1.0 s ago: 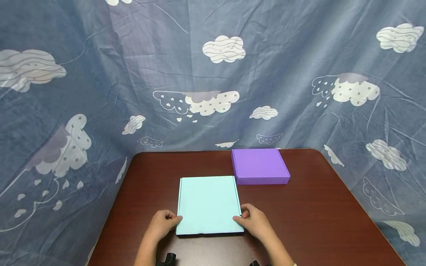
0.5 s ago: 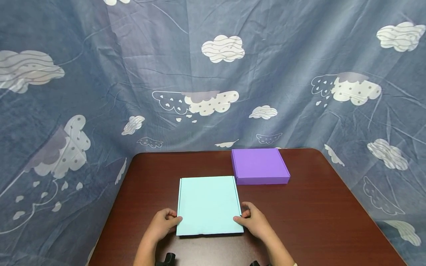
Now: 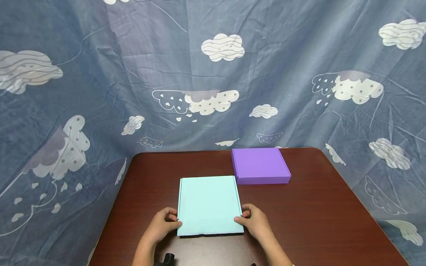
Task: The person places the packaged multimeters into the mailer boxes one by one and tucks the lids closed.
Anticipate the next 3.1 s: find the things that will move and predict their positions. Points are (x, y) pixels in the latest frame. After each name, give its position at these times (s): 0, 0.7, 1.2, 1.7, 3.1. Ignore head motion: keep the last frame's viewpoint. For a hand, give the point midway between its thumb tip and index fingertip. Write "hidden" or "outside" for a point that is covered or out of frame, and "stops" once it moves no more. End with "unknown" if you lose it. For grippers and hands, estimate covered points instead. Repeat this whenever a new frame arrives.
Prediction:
light teal mailer box: (210, 204) (209, 203) (209, 202) (209, 197) (200, 177)
left hand: (187, 221) (188, 218) (191, 218) (191, 217) (188, 191)
right hand: (248, 215) (246, 216) (243, 216) (243, 215) (226, 188)

